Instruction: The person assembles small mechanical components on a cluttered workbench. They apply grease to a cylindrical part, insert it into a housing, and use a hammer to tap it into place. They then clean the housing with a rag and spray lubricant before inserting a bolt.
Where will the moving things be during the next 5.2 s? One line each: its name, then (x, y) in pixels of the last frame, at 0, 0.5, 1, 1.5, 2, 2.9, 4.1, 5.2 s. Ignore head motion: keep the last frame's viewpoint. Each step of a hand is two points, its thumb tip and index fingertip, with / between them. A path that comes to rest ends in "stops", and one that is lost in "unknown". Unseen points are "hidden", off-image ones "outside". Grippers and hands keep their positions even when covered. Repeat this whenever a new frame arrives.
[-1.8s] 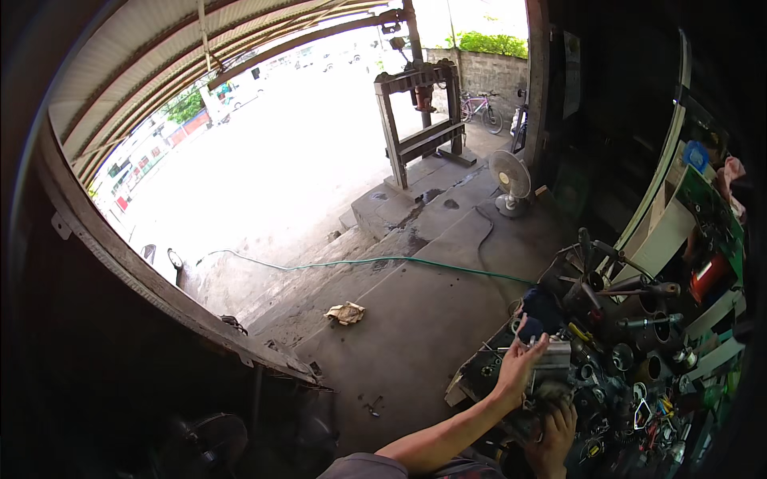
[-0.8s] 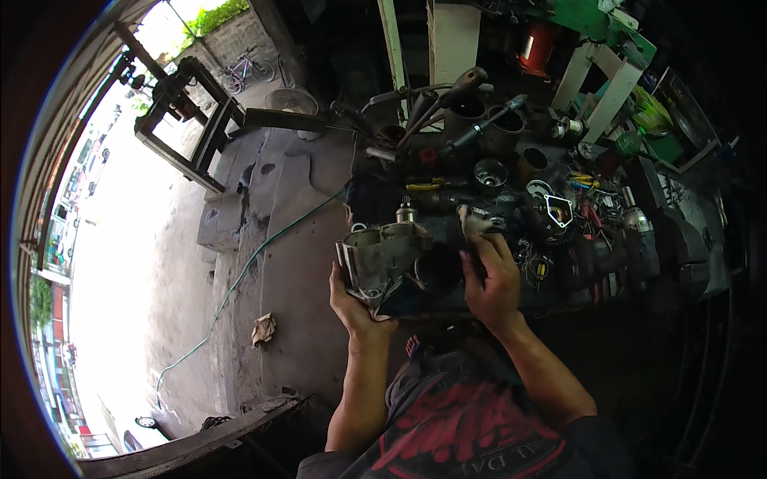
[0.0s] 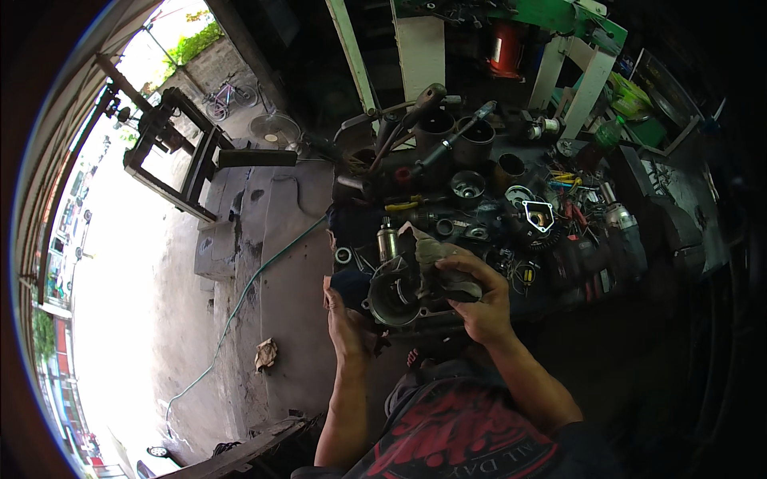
cast aluminium starter housing: (401, 285) (420, 302) (393, 295) (403, 293) (413, 315) (406, 295) (432, 278) hidden
navy and pink rag: (351, 291) (363, 322) (391, 342) (361, 282) (362, 296) (377, 341) (355, 310) (408, 250)
dirty grey rag: (446, 269) (460, 258) (467, 277) (437, 330) (452, 351) (427, 327) (488, 264) (500, 282)
left hand: (328, 287)/(354, 275) (337, 298)/(355, 288) (365, 300)/(382, 279) (403, 317)/(384, 263) (385, 361)/(398, 271) (384, 283)/(392, 268) (342, 269)/(356, 281) (397, 259)/(403, 289)
right hand: (448, 301)/(443, 261) (468, 299)/(478, 261) (461, 319)/(474, 263) (420, 350)/(417, 328) (428, 373)/(408, 348) (446, 332)/(433, 322) (462, 264)/(458, 254) (487, 331)/(492, 317)

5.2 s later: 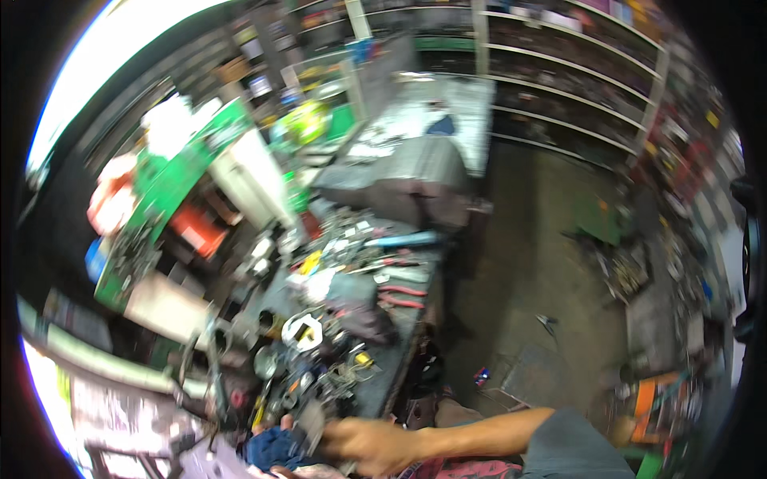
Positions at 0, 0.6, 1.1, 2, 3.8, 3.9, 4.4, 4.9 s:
navy and pink rag: (276, 450) outside (595, 456) (692, 329) (645, 298) (634, 324) (610, 458) outside
dirty grey rag: (312, 426) (506, 456) (601, 440) (689, 326) hidden hidden hidden hidden
blue grease tub: hidden hidden hidden hidden hidden hidden (610, 354) (394, 385)
left hand: (276, 461)/(303, 469) (473, 382)/(473, 377) (598, 466)/(588, 452) (685, 322)/(688, 322) (643, 290)/(630, 296) (629, 316)/(619, 321) (601, 460)/(593, 472) outside
right hand: (339, 459)/(339, 443) (454, 453)/(487, 409) (590, 441)/(591, 432) (696, 323)/(693, 317) (676, 236)/(674, 225) (671, 227)/(665, 212) (623, 360)/(591, 350) (404, 407)/(389, 366)

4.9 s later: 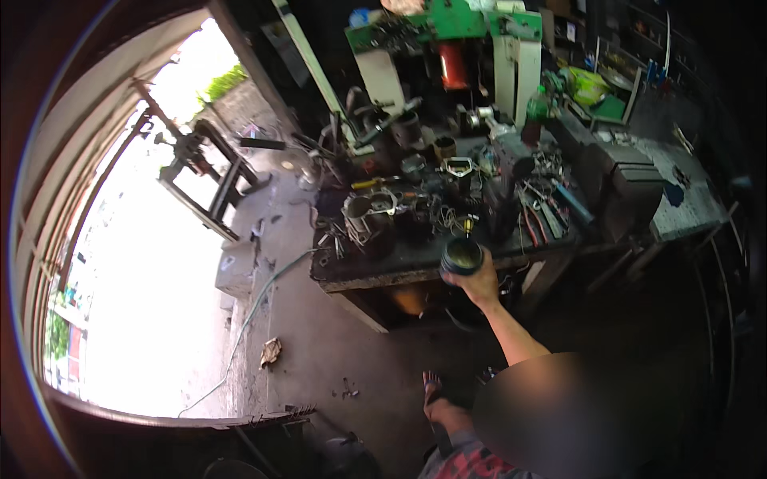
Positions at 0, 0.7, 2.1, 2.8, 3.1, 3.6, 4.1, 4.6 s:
navy and pink rag: (412, 439) (371, 231) (325, 196) stops
dirty grey rag: hidden (373, 250) (334, 188) stops
blue grease tub: (461, 259) (467, 226) stops
cylindrical starter drive gear: hidden (350, 167) (379, 182) (381, 182) (378, 167) (325, 139) (372, 188) (393, 208)
left hand: outside (386, 237)/(373, 210) (333, 205)/(313, 194) (307, 225)/(306, 224) (341, 206)/(343, 204) (331, 163)/(364, 157) (358, 213)/(401, 223) (416, 246)/(425, 243)
right hand: (447, 275)/(474, 246) (353, 260)/(377, 217) (390, 205)/(397, 191) (392, 200)/(406, 189) (397, 188)/(404, 173) (350, 178)/(352, 153) (490, 244)/(478, 223) (491, 250)/(487, 235)

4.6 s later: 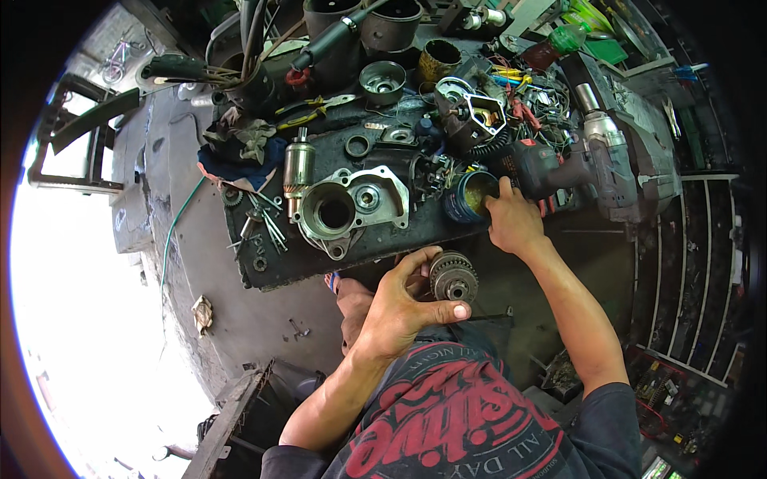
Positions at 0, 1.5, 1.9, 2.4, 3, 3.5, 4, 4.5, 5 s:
cylindrical starter drive gear: (452, 278) (460, 269) (438, 275) (421, 272) (437, 269) (450, 279) (457, 276) (454, 292) (455, 285)
left hand: (467, 310)/(441, 255) (428, 290)/(444, 249) (411, 294)/(427, 254) (424, 300)/(416, 251) (417, 290)/(428, 245) (410, 282)/(442, 252) (416, 281)/(440, 253) (417, 301)/(443, 265) (416, 303)/(433, 249)
right hand: (497, 228)/(490, 203) (491, 306)/(467, 264) (508, 224)/(500, 196) (498, 222)/(491, 199) (486, 319)/(461, 267) (492, 295)/(441, 272) (477, 333)/(469, 277) (475, 349)/(457, 296) (484, 326)/(472, 270)

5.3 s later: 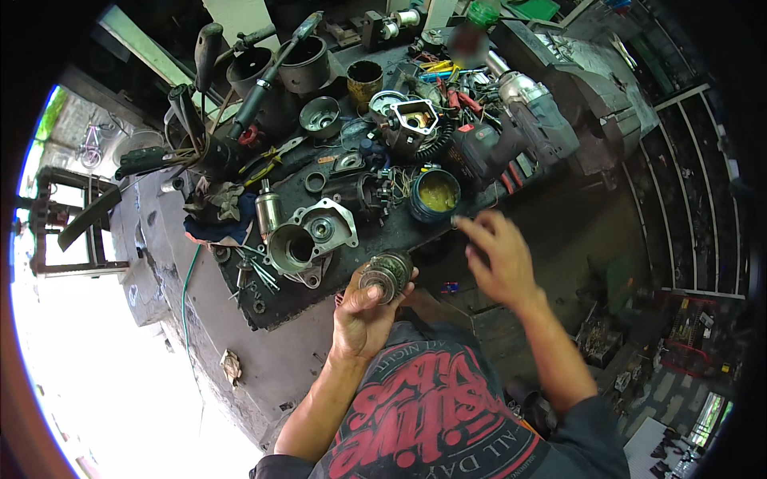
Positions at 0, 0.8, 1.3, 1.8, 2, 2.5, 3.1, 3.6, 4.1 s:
cast aluminium starter housing: (310, 239) (310, 239) (310, 239) (310, 239) (310, 239) (310, 239) (310, 239) (310, 239) (286, 248)
cylindrical starter drive gear: (386, 277) (390, 278) (393, 273) (397, 276) (394, 272) (401, 282) (387, 259) (387, 265) (290, 272)
left hand: (374, 293)/(389, 259) (382, 302)/(388, 251) (375, 290)/(402, 248) (377, 288)/(404, 258) (379, 284)/(402, 254) (365, 287)/(408, 262) (366, 264)/(392, 249) (380, 283)/(383, 245) (326, 266)/(303, 243)
right hand: (469, 252)/(456, 220) (453, 235)/(437, 209) (444, 283)/(425, 251) (438, 324)/(418, 277) (419, 298)/(423, 245) (451, 251)/(389, 257) (402, 301)/(410, 242) (415, 330)/(415, 272) (334, 299)/(233, 270)

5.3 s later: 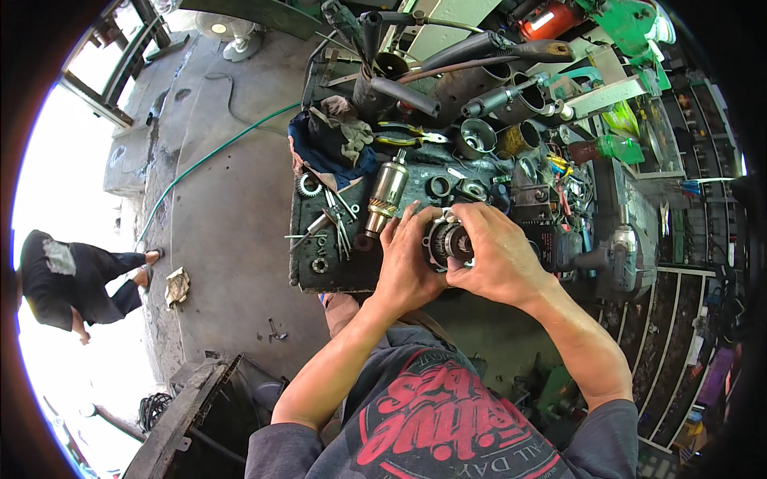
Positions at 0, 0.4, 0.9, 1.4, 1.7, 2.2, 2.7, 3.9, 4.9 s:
cylindrical starter drive gear: (453, 243) (453, 244) (452, 245) (455, 245) (456, 245) (455, 246) (441, 243) (434, 243) (434, 243)
blue-handled hammer: hidden hidden hidden hidden hidden hidden hidden (584, 219) (636, 285)
left hand: (453, 266)/(438, 209) (452, 264)/(437, 207) (456, 269)/(438, 211) (456, 269)/(441, 212) (456, 268)/(441, 211) (459, 265)/(441, 209) (451, 262)/(430, 211) (344, 341)/(313, 333) (330, 336)/(327, 319)
right hand: (454, 261)/(454, 209) (453, 263)/(454, 211) (453, 266)/(454, 213) (452, 265)/(461, 207) (452, 264)/(463, 204) (449, 263)/(456, 205) (438, 263)/(456, 201) (586, 249)/(600, 218) (649, 313)/(647, 292)

